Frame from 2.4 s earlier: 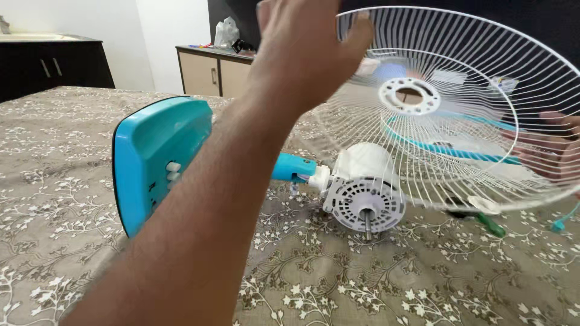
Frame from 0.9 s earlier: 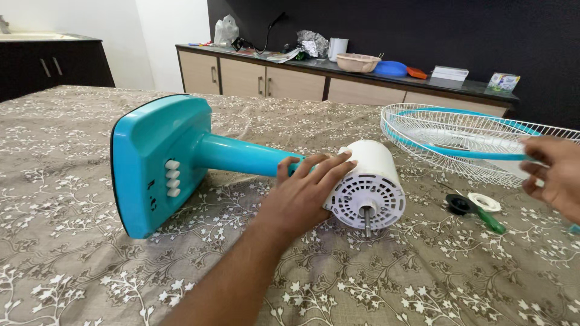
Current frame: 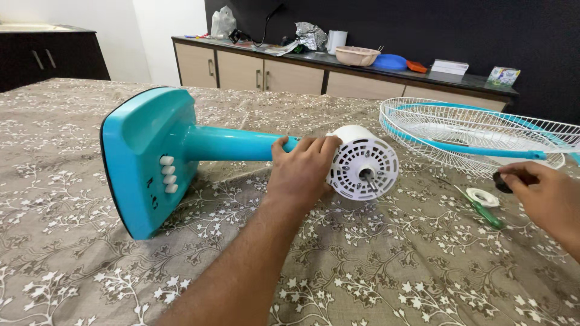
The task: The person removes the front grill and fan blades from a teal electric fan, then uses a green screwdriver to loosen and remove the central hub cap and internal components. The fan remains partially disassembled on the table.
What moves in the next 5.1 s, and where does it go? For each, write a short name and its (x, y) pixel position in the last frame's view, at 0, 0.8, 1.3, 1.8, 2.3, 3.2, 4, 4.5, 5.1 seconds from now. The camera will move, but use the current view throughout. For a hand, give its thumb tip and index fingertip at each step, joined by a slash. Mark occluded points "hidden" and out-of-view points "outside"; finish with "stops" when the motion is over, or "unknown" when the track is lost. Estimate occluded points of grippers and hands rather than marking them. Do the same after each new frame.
green screwdriver: (480, 209) (481, 213) (448, 157) (425, 165) (442, 166) (437, 169) (454, 172) (433, 174) (423, 178)
black plastic hub cap: (503, 182) (510, 194) (518, 209) stops
left hand: (328, 189)/(336, 145) (345, 164)/(332, 117) (347, 169)/(338, 119) (333, 178)/(345, 134) (341, 180)/(341, 135) (367, 194)/(339, 129) (373, 188)/(349, 135) (374, 195)/(367, 145) (376, 194)/(374, 146)
right hand: (505, 179)/(503, 175) (475, 209)/(486, 203) (455, 169)/(452, 166) (414, 177)/(413, 155) (422, 173)/(426, 171) (410, 189)/(421, 170) (435, 173)/(434, 166) (419, 179)/(421, 167) (411, 183)/(412, 173)

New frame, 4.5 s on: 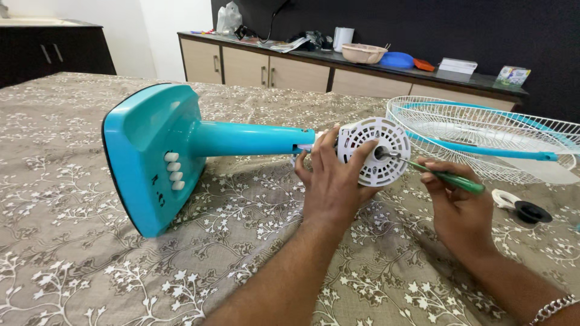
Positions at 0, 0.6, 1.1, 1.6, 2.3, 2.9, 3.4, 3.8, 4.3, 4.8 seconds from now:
green screwdriver: (442, 175) (432, 179) (442, 144) (437, 154) (428, 156) (420, 147) (417, 148) (413, 151) (418, 152) (415, 156)
right hand: (426, 179)/(429, 167) (419, 183)/(420, 173) (445, 153)/(460, 125) (438, 159)/(455, 141) (427, 166)/(438, 145) (424, 159)/(428, 139) (417, 162)/(422, 147) (422, 165)/(420, 154) (422, 161)/(425, 143) (423, 171)/(426, 159)

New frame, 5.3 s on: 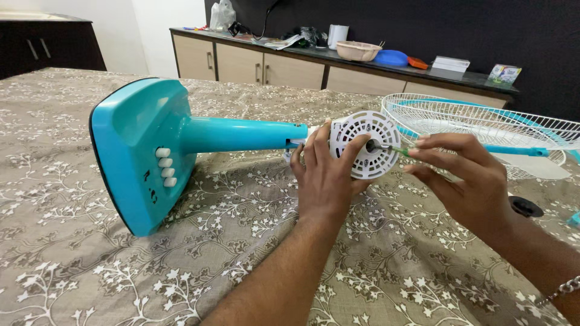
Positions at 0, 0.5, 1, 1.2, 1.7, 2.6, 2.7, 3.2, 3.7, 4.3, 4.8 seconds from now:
green screwdriver: (406, 152) (413, 150) (411, 144) (411, 143) (413, 150) (411, 151) (410, 152) (422, 143) (401, 189) (398, 184) (411, 187)
left hand: (373, 186)/(368, 137) (373, 187)/(368, 138) (371, 187)/(367, 137) (373, 187)/(368, 137) (372, 186)/(368, 138) (367, 185)/(366, 136) (367, 186)/(366, 136) (368, 186)/(365, 134) (373, 186)/(354, 138) (381, 186)/(347, 145) (379, 178)/(347, 144)
right hand: (410, 174)/(414, 156) (418, 168)/(420, 148) (410, 160)/(405, 148) (406, 165)/(407, 148) (412, 159)/(424, 140) (408, 164)/(407, 143) (405, 169)/(409, 147) (431, 150)/(432, 137) (407, 200)/(400, 190) (409, 192)/(397, 185) (411, 194)/(402, 180)

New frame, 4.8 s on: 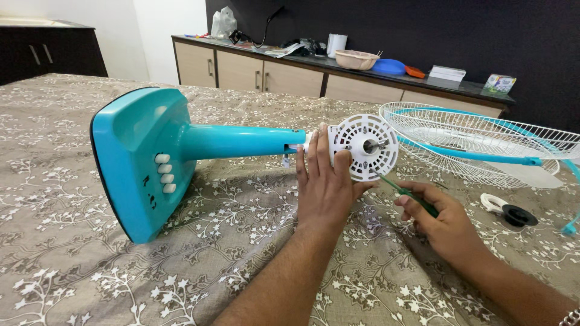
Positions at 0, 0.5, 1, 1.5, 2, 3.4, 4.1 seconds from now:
green screwdriver: (408, 195) (417, 195) (419, 187) (417, 141) (430, 158) (421, 149) (415, 157)
left hand: (376, 187)/(345, 153) (373, 184)/(350, 150) (363, 183)/(335, 134) (358, 185)/(340, 133) (359, 186)/(345, 138) (363, 195)/(352, 140) (360, 196)/(358, 143)
right hand: (408, 202)/(399, 188) (420, 180)/(396, 197) (424, 161)/(405, 173) (424, 153)/(412, 135) (426, 160)/(429, 163) (418, 143)/(424, 161) (418, 150)/(418, 173)

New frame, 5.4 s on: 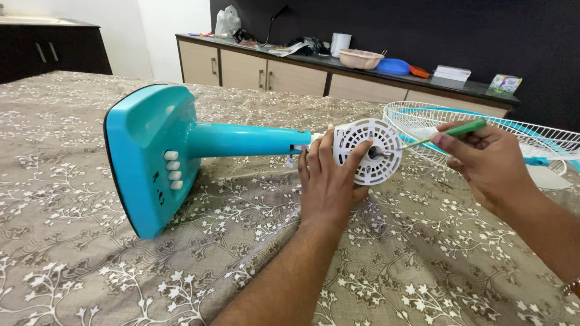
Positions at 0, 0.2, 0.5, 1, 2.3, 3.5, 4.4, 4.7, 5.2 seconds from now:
green screwdriver: (444, 135) (445, 139) (429, 154) (424, 156) (407, 152) (408, 162) (409, 157) (430, 169) (449, 164)
left hand: (365, 195)/(368, 141) (366, 196)/(368, 142) (366, 196)/(369, 141) (368, 198)/(369, 142) (365, 195)/(368, 141) (366, 197)/(369, 144) (365, 196)/(365, 140) (367, 194)/(355, 135) (373, 194)/(359, 128)
right hand: (444, 140)/(441, 134) (444, 144)/(442, 138) (424, 161)/(430, 151) (417, 165)/(424, 153) (410, 165)/(409, 149) (410, 180)/(411, 165) (420, 172)/(417, 156) (431, 181)/(436, 168) (444, 168)/(443, 167)

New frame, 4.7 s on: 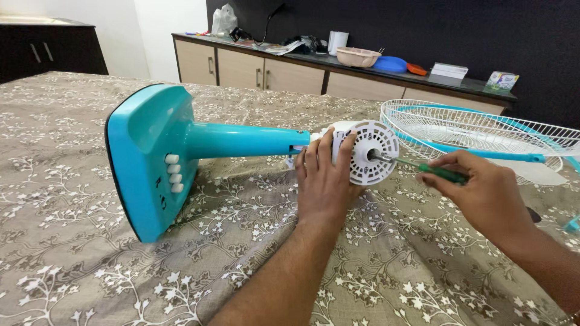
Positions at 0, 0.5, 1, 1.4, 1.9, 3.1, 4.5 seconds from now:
green screwdriver: (427, 168) (446, 164) (427, 145) (429, 138) (426, 132) (422, 136) (405, 147)
left hand: (364, 194)/(352, 135) (370, 194)/(356, 129) (377, 184)/(350, 104) (378, 181)/(359, 97) (380, 184)/(361, 98) (380, 182)/(356, 104) (378, 178)/(353, 100)
right hand: (428, 181)/(433, 168) (441, 168)/(439, 167) (416, 150)/(435, 134) (419, 143)/(438, 130) (413, 139)/(436, 109) (415, 140)/(433, 128) (404, 157)/(400, 143)

